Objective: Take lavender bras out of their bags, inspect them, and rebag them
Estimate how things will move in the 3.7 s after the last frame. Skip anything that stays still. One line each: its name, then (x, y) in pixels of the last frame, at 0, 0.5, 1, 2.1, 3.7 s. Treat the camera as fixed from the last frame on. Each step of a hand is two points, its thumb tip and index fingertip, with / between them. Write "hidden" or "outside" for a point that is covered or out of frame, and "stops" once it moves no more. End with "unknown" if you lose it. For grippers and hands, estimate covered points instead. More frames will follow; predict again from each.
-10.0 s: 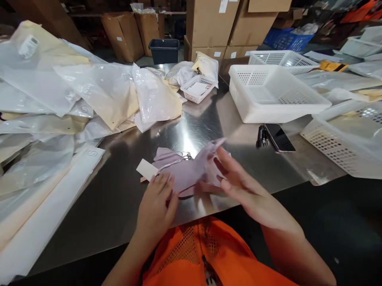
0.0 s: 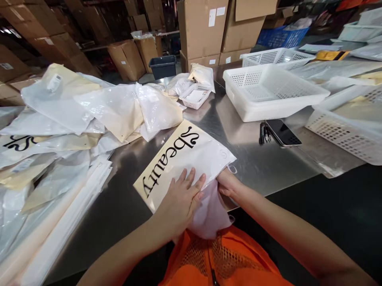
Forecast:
lavender bra: (210, 211) (202, 192) (195, 176) (186, 184) (189, 173)
translucent bag with Sbeauty lettering: (184, 163) (195, 163) (183, 160) (178, 161) (177, 167)
left hand: (201, 192)/(205, 176) (165, 196)/(172, 178) (177, 182)/(174, 165) (175, 189)/(175, 172) (209, 222)/(209, 239)

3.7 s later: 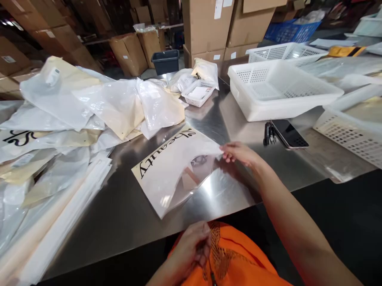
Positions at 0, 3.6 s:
translucent bag with Sbeauty lettering: (177, 167) (180, 116)
left hand: (208, 226)/(208, 243) (201, 141)/(203, 152)
right hand: (217, 151)/(224, 157) (240, 177)/(234, 181)

